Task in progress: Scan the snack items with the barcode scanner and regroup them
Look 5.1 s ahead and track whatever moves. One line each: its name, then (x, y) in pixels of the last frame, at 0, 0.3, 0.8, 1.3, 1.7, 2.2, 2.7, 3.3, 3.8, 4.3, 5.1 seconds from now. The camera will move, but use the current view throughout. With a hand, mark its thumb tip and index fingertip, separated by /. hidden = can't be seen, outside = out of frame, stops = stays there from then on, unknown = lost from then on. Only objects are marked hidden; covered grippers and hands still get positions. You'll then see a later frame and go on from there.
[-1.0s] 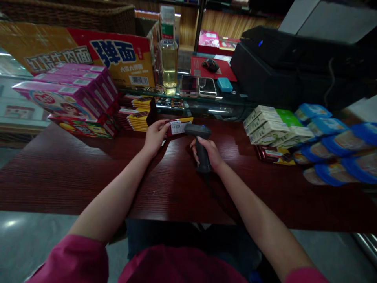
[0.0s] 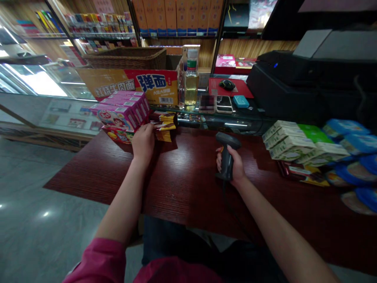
black handheld barcode scanner: (227, 154) (226, 154) (225, 154) (243, 162) (333, 204) (320, 203) (222, 152) (223, 152) (230, 151) stops
brown and yellow chocolate bar: (303, 172) (303, 172) (303, 172) (303, 172) (306, 177) (256, 159) (202, 132) (201, 132) (184, 121) (159, 122) (160, 120)
left hand: (152, 131)/(157, 126) (162, 136)/(165, 122) (166, 136)/(166, 126) (207, 156)/(215, 143) (281, 179)/(301, 169) (245, 149)/(242, 150) (196, 134)/(197, 130) (196, 137)/(196, 130) (171, 128)/(175, 125) (148, 130)/(154, 123) (164, 133)/(167, 123)
right hand: (227, 145)/(219, 150) (227, 145)/(218, 150) (225, 145)/(216, 150) (246, 153)/(235, 157) (345, 196)/(319, 195) (324, 191)/(300, 191) (222, 139)/(215, 148) (222, 143)/(216, 150) (231, 141)/(223, 147) stops

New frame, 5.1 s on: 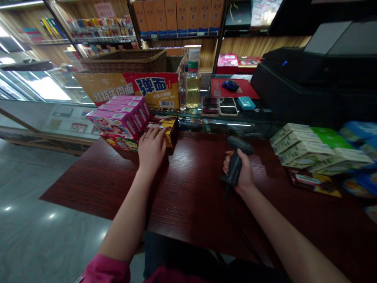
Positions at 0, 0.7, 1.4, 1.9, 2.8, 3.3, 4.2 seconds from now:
black handheld barcode scanner: (236, 160) (367, 213) (274, 181) (221, 158) (234, 158) (234, 158) (254, 167)
brown and yellow chocolate bar: (313, 183) (313, 183) (223, 155) (202, 139) (171, 124) (163, 123) (160, 123)
left hand: (165, 140)/(169, 128) (288, 188)/(306, 173) (215, 146)/(215, 149) (195, 138)/(198, 134) (159, 133)/(165, 127) (157, 139)/(163, 125) (190, 153)/(198, 135)
right hand: (238, 149)/(229, 153) outside/(350, 202) (275, 171)/(259, 174) (219, 148)/(214, 156) (236, 148)/(226, 153) (235, 148)/(226, 152) (259, 158)/(246, 159)

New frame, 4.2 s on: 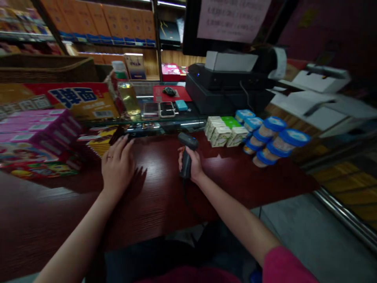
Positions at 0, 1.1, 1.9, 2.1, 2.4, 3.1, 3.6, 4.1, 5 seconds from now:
black handheld barcode scanner: (187, 154) (240, 163) (180, 153) (182, 152) (178, 160) (174, 162) (181, 156) (180, 157) (178, 159)
white and green drink carton: (221, 137) (204, 143) (150, 142) (154, 144) (143, 142) (147, 143) (150, 142) (142, 159) (113, 159)
left hand: (134, 157)/(136, 139) (204, 145)/(194, 128) (150, 146)/(138, 136) (155, 150)/(148, 138) (142, 139)/(141, 140) (145, 142)/(145, 140) (150, 151)/(143, 137) (131, 167)/(131, 153) (110, 170)/(104, 159)
right hand: (187, 146)/(182, 149) (241, 156)/(234, 157) (177, 147)/(173, 152) (180, 145)/(175, 151) (174, 152)/(170, 159) (169, 156)/(167, 162) (177, 148)/(174, 154) (176, 149)/(173, 155) (174, 153)/(170, 158)

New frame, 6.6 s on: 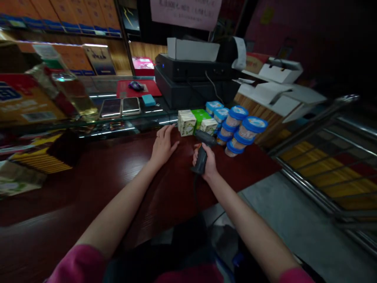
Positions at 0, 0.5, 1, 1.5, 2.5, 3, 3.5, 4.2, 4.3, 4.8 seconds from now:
black handheld barcode scanner: (202, 151) (205, 147) (176, 157) (146, 156) (144, 161) (140, 165) (149, 155) stops
white and green drink carton: (188, 125) (192, 128) (131, 146) (96, 150) (104, 151) (105, 150) (99, 150) (87, 165) (74, 169) (59, 168)
left hand: (177, 141)/(173, 125) (185, 133)/(187, 122) (121, 145)/(122, 138) (83, 142)/(98, 140) (81, 143)/(102, 140) (82, 142)/(105, 140) (94, 150)/(74, 138) (90, 169)/(66, 165) (81, 172)/(50, 170) (59, 181)/(57, 162)
right hand: (201, 143)/(196, 146) (207, 138)/(201, 141) (172, 148)/(168, 156) (142, 148)/(139, 157) (139, 153)/(134, 163) (135, 156)/(132, 168) (144, 147)/(139, 156) stops

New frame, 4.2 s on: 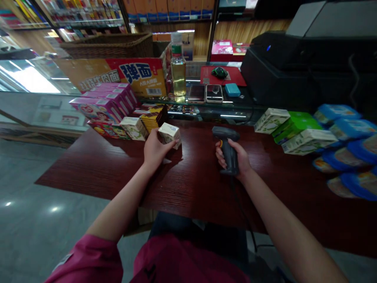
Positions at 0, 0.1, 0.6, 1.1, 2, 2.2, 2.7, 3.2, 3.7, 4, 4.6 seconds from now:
black handheld barcode scanner: (228, 148) (228, 148) (228, 148) (227, 149) (289, 159) (289, 154) (294, 156) (236, 151) (225, 146) (228, 145) (219, 151)
white and green drink carton: (170, 135) (162, 135) (155, 131) (149, 129) stops
white and green drink carton: (272, 120) (272, 120) (272, 120) (272, 120) (272, 120) (272, 120) (264, 127) (192, 125) (186, 125) (197, 132) (191, 124)
left hand: (177, 140)/(164, 131) (171, 140)/(156, 131) (159, 141)/(162, 128) (152, 138)/(156, 124) (251, 139)/(255, 124) (260, 131)/(259, 118) (256, 131)/(256, 126) (189, 129)/(194, 128) (190, 130)/(182, 124) (195, 144)/(198, 130) (196, 122)/(185, 120)
right hand: (227, 139)/(219, 145) (226, 140)/(218, 145) (227, 140)/(219, 145) (226, 141)/(218, 146) (293, 148)/(278, 151) (298, 144)/(281, 146) (304, 145)/(286, 148) (237, 143)/(227, 149) (226, 138)/(217, 143) (228, 136)/(219, 142) (213, 145)/(211, 151)

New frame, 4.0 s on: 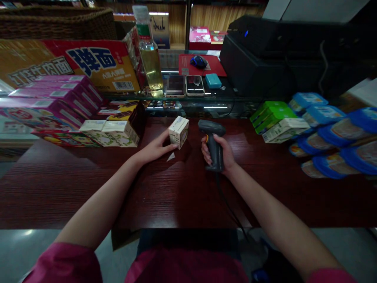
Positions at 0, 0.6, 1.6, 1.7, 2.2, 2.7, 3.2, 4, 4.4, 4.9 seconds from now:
black handheld barcode scanner: (214, 143) (204, 152) (209, 151) (211, 148) (216, 147) (216, 147) (215, 147) (214, 147) (221, 147) (293, 173)
white and green drink carton: (179, 132) (172, 122) (174, 124) (174, 126) (173, 130) (159, 158) (93, 168) (83, 151) (94, 143) (94, 143)
left hand: (179, 146)/(180, 129) (178, 120)/(166, 119) (178, 123)/(169, 117) (177, 128)/(173, 118) (180, 141)/(166, 116) (154, 162)/(157, 144) (83, 176)/(80, 155) (108, 149)/(91, 137) (120, 159)/(95, 142) (253, 152)/(260, 132)
right hand: (213, 133)/(204, 140) (198, 145)/(196, 151) (205, 143)/(199, 149) (209, 140)/(202, 147) (214, 137)/(206, 144) (214, 139)/(207, 145) (213, 139)/(205, 146) (212, 139)/(205, 145) (220, 138)/(212, 145) (301, 162)/(282, 163)

